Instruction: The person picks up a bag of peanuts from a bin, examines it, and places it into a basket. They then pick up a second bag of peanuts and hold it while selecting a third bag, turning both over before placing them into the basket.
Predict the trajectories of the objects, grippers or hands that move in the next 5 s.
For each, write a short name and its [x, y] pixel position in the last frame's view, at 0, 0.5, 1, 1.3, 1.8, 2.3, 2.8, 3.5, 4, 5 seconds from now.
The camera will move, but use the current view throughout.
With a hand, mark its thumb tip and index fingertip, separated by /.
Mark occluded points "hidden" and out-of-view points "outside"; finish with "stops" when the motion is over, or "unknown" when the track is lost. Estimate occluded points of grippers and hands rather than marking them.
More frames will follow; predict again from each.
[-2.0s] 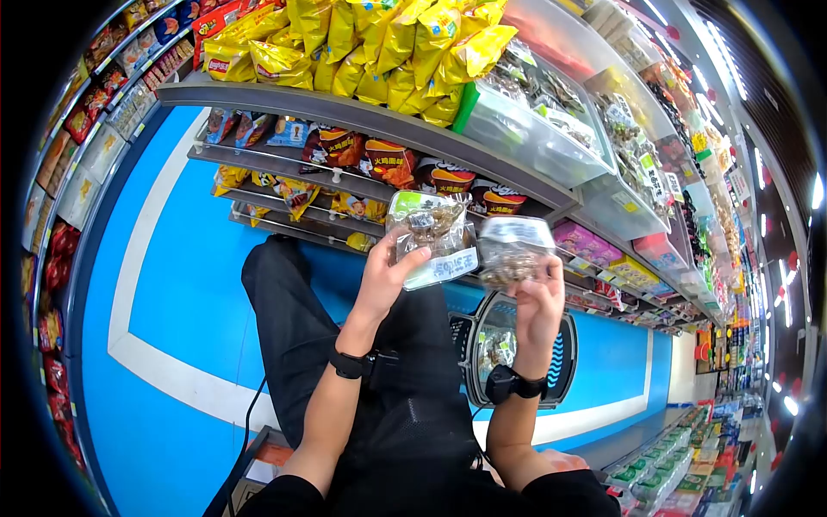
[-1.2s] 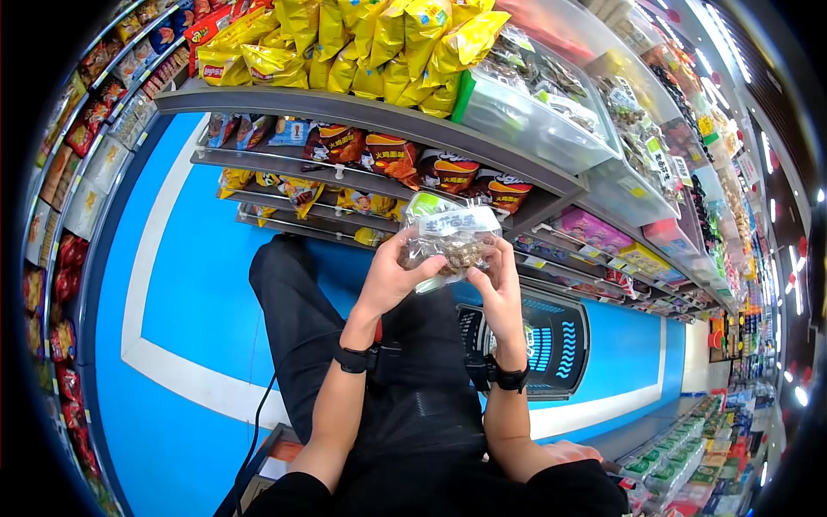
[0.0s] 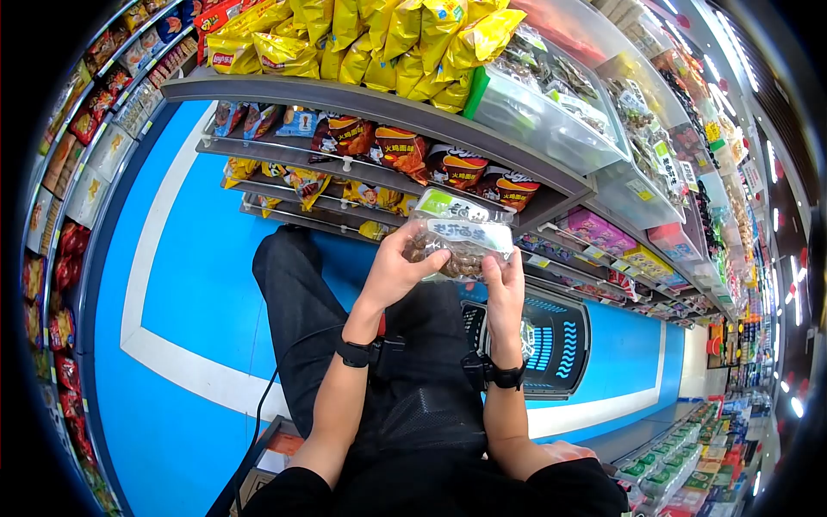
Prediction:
clear bag of peanuts with green and white label: [465, 248] [476, 252] [503, 253] [484, 254] [473, 255] [491, 251] [479, 253] [485, 248] [485, 246] [494, 246]
clear bag of peanuts with green and white label: [448, 217] [453, 228] [459, 232] [461, 236] [460, 242] [431, 220] [453, 244] [456, 240] [449, 232] [432, 227]
left hand: [447, 254]/[444, 231] [448, 248]/[451, 234] [446, 246]/[457, 239] [444, 237]/[456, 244] [453, 254]/[451, 246] [419, 229]/[410, 189] [454, 247]/[448, 227] [456, 252]/[451, 217] [446, 248]/[442, 215] [419, 244]/[413, 223]
right hand: [487, 256]/[492, 241] [501, 251]/[498, 249] [527, 253]/[508, 241] [505, 250]/[499, 252] [494, 251]/[492, 257] [514, 254]/[497, 240] [499, 254]/[494, 255] [506, 256]/[488, 242] [505, 255]/[489, 240] [514, 258]/[501, 242]

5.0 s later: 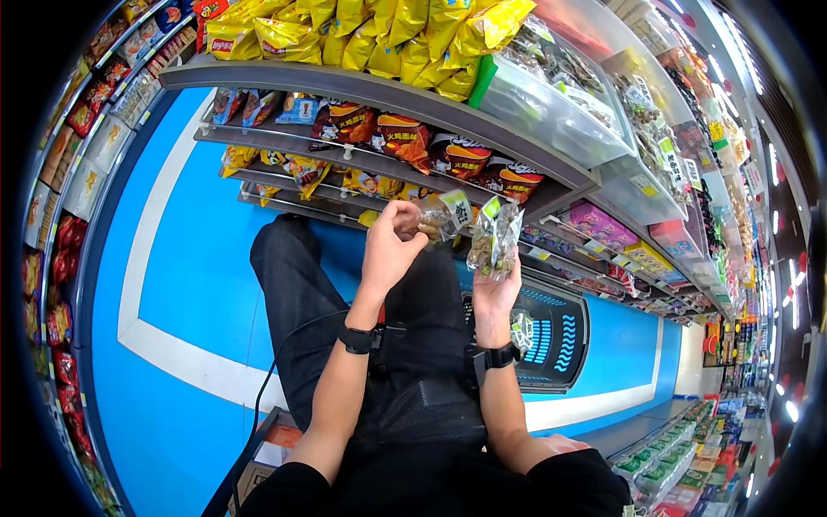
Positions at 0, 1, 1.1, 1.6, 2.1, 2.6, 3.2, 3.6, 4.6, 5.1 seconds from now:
clear bag of peanuts with green and white label: [498, 238] [473, 242] [473, 242] [471, 241] [466, 245] [457, 243] [448, 249] [450, 256] [455, 259] [458, 263]
clear bag of peanuts with green and white label: [435, 217] [434, 230] [434, 231] [433, 243] [450, 251] [450, 243] [446, 247] [447, 254] [453, 257] [456, 260]
left hand: [421, 234]/[416, 213] [433, 236]/[430, 212] [434, 232]/[432, 214] [429, 216]/[442, 228] [465, 262]/[460, 231] [442, 252]/[443, 217] [429, 230]/[432, 222] [425, 230]/[429, 227] [443, 234]/[435, 231] [448, 235]/[438, 236]
right hand: [518, 250]/[505, 233] [500, 247]/[489, 238] [499, 248]/[489, 239] [498, 246]/[489, 246] [490, 246]/[486, 244] [463, 253]/[467, 236] [450, 264]/[473, 231] [487, 248]/[474, 236] [479, 252]/[477, 238] [489, 249]/[473, 248]

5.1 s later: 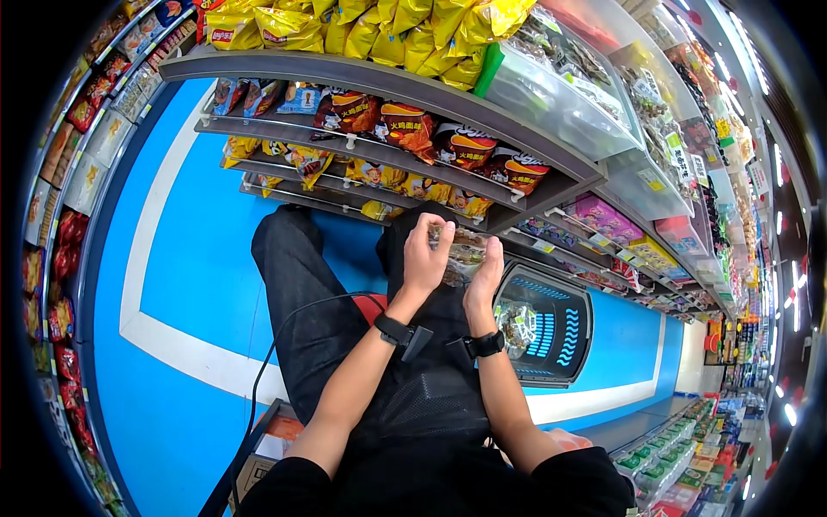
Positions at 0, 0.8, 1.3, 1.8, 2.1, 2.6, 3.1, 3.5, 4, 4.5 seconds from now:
clear bag of peanuts with green and white label: [463, 255] [455, 258] [450, 258] [437, 255] stops
clear bag of peanuts with green and white label: [460, 252] [454, 255] [449, 255] [437, 253] stops
left hand: [452, 225]/[442, 227] [449, 227]/[439, 226] [439, 224]/[433, 227] [411, 221]/[419, 234] stops
right hand: [494, 241]/[478, 239] [485, 239]/[468, 238] [478, 234]/[464, 243] [463, 228]/[458, 244] [458, 228]/[454, 245] [458, 219]/[458, 238] [456, 218]/[451, 233] stops

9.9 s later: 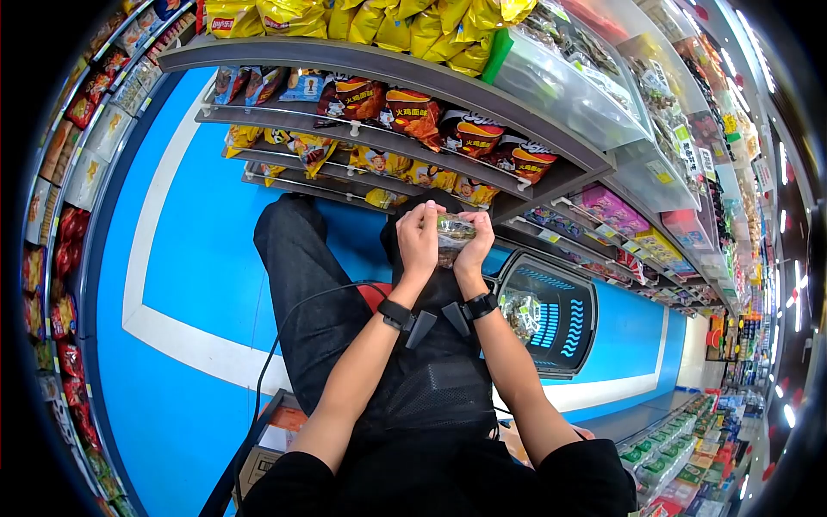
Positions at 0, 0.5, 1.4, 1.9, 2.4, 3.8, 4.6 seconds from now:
clear bag of peanuts with green and white label: [451, 238] [448, 238] [444, 238] [445, 237] [455, 240] [514, 307] [493, 316]
clear bag of peanuts with green and white label: [451, 235] [448, 235] [444, 235] [444, 234] [453, 236] [514, 307] [493, 316]
left hand: [430, 203]/[438, 213] [423, 204]/[433, 212] [420, 201]/[432, 212] [418, 202]/[431, 210] [424, 200]/[440, 214] [477, 240]/[484, 247] [474, 240]/[482, 245]
right hand: [478, 215]/[467, 222] [472, 213]/[464, 220] [472, 211]/[461, 218] [474, 212]/[461, 217] [453, 250]/[470, 231] [499, 312]/[499, 317] [500, 274]/[503, 273]

